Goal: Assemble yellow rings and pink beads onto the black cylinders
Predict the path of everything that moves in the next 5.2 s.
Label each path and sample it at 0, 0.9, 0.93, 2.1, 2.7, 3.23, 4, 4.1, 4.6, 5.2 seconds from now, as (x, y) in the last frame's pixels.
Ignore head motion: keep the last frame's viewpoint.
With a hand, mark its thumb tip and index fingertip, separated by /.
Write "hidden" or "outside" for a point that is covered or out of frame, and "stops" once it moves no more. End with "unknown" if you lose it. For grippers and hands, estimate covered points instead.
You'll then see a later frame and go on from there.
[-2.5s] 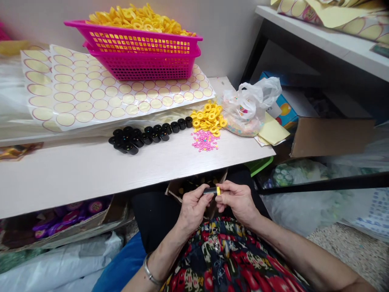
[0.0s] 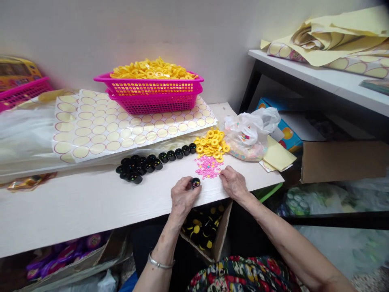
right hand: (222, 175)/(221, 178) (199, 181)/(198, 186) (199, 181)/(198, 186) (199, 180)/(198, 185) (198, 182)/(196, 184) (209, 180)/(209, 181) (218, 173)/(217, 176) (219, 173)/(217, 175) (220, 179)/(219, 182) (203, 181)/(202, 184)

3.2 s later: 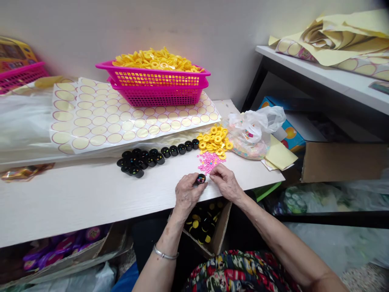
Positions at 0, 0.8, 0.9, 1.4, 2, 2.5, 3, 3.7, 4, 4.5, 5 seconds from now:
left hand: (205, 183)/(202, 179) (202, 184)/(200, 175) (203, 183)/(201, 176) (203, 183)/(200, 175) (205, 183)/(203, 178) (202, 184)/(203, 178) (205, 184)/(203, 178) (197, 175)/(201, 177) (196, 176)/(201, 177) stops
right hand: (213, 176)/(213, 177) (221, 169)/(219, 173) (222, 170)/(219, 172) (223, 176)/(222, 178) (207, 176)/(206, 180) (202, 177)/(200, 182) (206, 175)/(204, 176) (201, 175)/(200, 178) stops

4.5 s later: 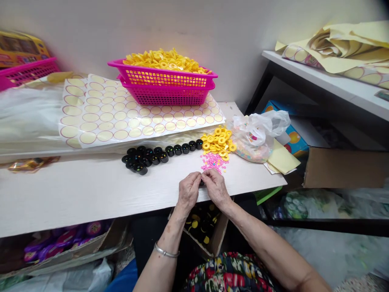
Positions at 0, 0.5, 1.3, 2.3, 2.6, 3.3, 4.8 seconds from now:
yellow ring with tab: hidden hidden hidden (236, 173) (235, 175) (206, 178) (204, 182)
left hand: (200, 177)/(205, 177) (200, 178)/(204, 175) (200, 176)/(202, 172) (206, 183)/(202, 172) (207, 183)/(203, 173) (205, 185)/(206, 179) (203, 174)/(205, 176)
right hand: (203, 176)/(202, 179) (203, 176)/(202, 178) (212, 164)/(211, 168) (241, 178)/(236, 169) (237, 174)/(237, 172) (206, 183)/(203, 180) (204, 171)/(204, 178)

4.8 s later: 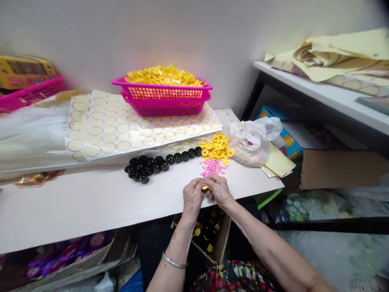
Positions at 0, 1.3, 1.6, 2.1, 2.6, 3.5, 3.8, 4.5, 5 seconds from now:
black cylinder: (205, 191) (208, 191) (224, 210) hidden hidden hidden hidden (226, 237) hidden
yellow ring with tab: (205, 187) (209, 187) (227, 207) (245, 226) (244, 231) (223, 237) (220, 232) (231, 237) (219, 232)
left hand: (204, 179)/(206, 182) (218, 194)/(213, 185) (233, 213)/(232, 204) (244, 229)/(248, 225) (243, 234)/(249, 232) (226, 239)/(229, 237) (218, 234)/(223, 226) (233, 242)/(237, 226) (225, 233)/(228, 232)
right hand: (205, 176)/(205, 183) (224, 175)/(216, 181) (244, 224)/(224, 197) (250, 249)/(229, 223) (249, 248)/(229, 224) (219, 249)/(214, 234) (220, 246)/(208, 224) (236, 245)/(216, 225) (222, 231)/(212, 221)

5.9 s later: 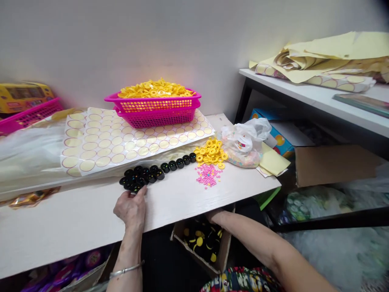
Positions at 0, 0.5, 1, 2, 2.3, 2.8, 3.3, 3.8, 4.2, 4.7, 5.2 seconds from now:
black cylinder: (135, 191) (168, 194) (194, 191) stops
left hand: (144, 185)/(139, 194) (175, 194)/(168, 192) (198, 194)/(195, 189) (199, 196)/(197, 193) (199, 196)/(197, 193) (199, 196)/(197, 192) (200, 196)/(197, 194) (200, 196)/(197, 192) (200, 196)/(197, 193) stops
right hand: (192, 210)/(196, 213) (224, 195)/(221, 197) (219, 165)/(221, 164) (221, 181)/(221, 185) (221, 185)/(220, 187) (222, 184)/(222, 190) (227, 194)/(224, 198) (223, 194)/(221, 199) (227, 191)/(222, 192) (208, 188)/(206, 191) (198, 191)/(198, 194)

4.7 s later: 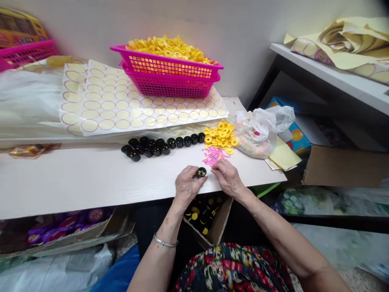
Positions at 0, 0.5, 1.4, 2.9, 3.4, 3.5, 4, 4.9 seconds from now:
yellow ring with tab: hidden hidden (230, 149) (204, 173) stops
left hand: (205, 177)/(203, 175) (203, 177)/(202, 176) (203, 177)/(201, 172) (203, 168)/(200, 169) (201, 165)/(198, 170) stops
right hand: (215, 169)/(213, 172) (204, 171)/(203, 174) (232, 152)/(231, 152) (204, 177)/(204, 177) (202, 174)/(204, 175) (200, 174)/(203, 175) (204, 175)/(204, 173) (204, 166)/(204, 171)

